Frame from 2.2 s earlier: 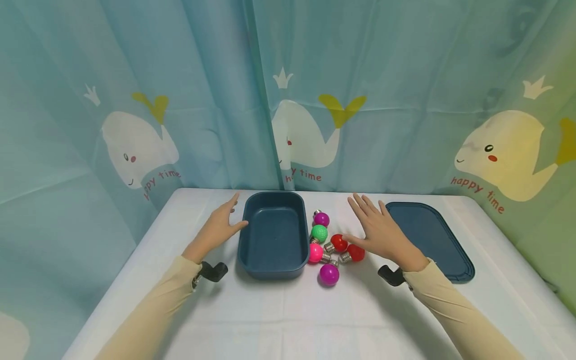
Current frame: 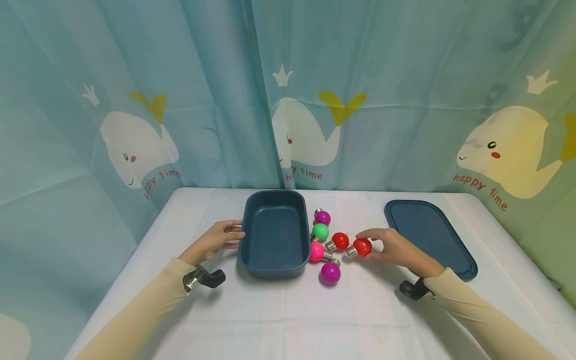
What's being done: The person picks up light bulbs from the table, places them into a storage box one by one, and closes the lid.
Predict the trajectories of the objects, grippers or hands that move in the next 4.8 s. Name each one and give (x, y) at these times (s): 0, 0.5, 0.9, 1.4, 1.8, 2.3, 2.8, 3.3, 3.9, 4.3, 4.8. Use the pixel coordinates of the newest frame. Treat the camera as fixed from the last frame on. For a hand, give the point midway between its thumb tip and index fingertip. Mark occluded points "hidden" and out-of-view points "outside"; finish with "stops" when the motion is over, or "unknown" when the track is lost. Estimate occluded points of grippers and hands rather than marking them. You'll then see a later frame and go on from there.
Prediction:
red light bulb: (361, 248) (365, 231) (360, 216) (340, 200) (320, 194) (298, 197) (278, 207) (265, 218) (259, 224) stops
right hand: (362, 249) (366, 234) (361, 219) (342, 201) (320, 194) (297, 197) (277, 208) (264, 218) (259, 225) stops

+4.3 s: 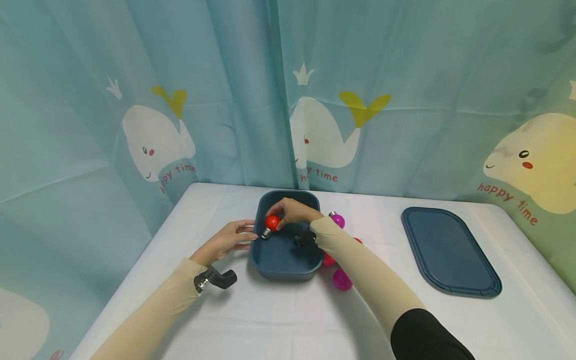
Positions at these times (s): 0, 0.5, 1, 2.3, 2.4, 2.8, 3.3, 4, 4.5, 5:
right hand: (271, 224) (271, 221) (281, 209) (340, 213) (344, 218) (354, 231) (357, 242) (354, 246) stops

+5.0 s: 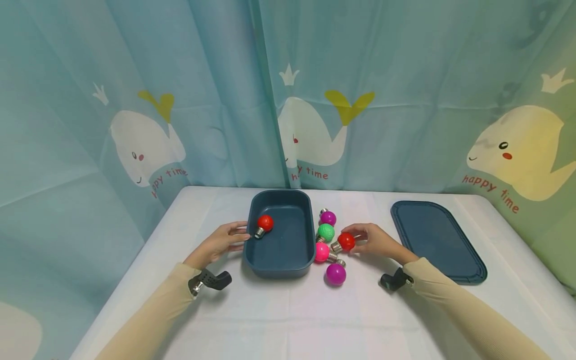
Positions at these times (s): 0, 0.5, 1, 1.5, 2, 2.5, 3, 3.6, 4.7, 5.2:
red light bulb: (345, 242) (351, 240) (357, 233) (357, 221) (341, 207) (313, 202) (287, 210) (267, 225) (261, 243) (262, 244)
right hand: (346, 244) (351, 242) (358, 235) (358, 222) (343, 208) (315, 201) (286, 211) (267, 225) (261, 243) (261, 244)

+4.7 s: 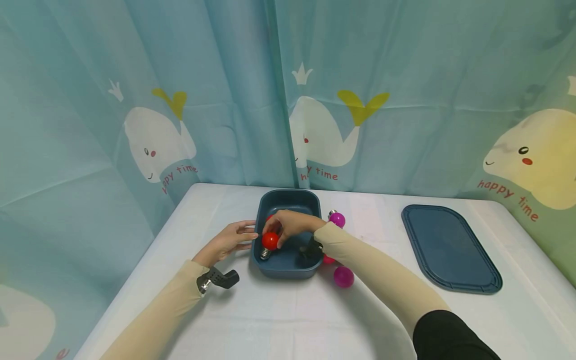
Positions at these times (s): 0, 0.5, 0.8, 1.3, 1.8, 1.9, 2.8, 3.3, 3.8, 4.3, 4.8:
right hand: (269, 243) (269, 244) (269, 242) (274, 234) (291, 227) (297, 226) (348, 255) (353, 267) (351, 270) stops

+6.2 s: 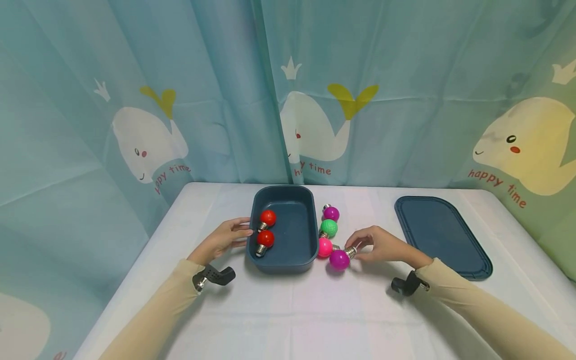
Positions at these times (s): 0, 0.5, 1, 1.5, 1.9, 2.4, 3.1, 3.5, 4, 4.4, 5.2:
purple light bulb: (341, 259) (340, 232) (325, 210) (303, 214) (286, 227) (280, 244) (273, 253) stops
right hand: (350, 256) (349, 229) (333, 205) (308, 208) (290, 220) (283, 236) (275, 244) (277, 244) (279, 245) (278, 238) (305, 216)

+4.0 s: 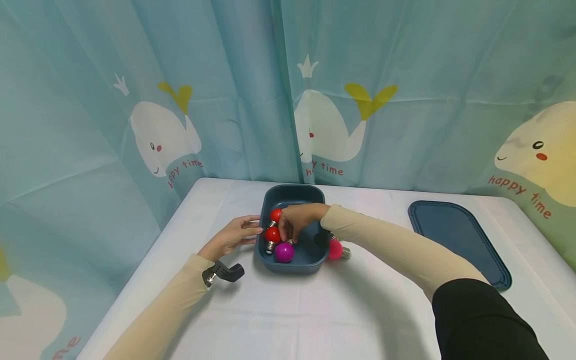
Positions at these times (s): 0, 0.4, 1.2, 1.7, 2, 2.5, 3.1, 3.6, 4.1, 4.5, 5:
right hand: (289, 244) (288, 238) (317, 217) (341, 221) (349, 231) (351, 244) (347, 251) (344, 255) (344, 256) (348, 254) (353, 249)

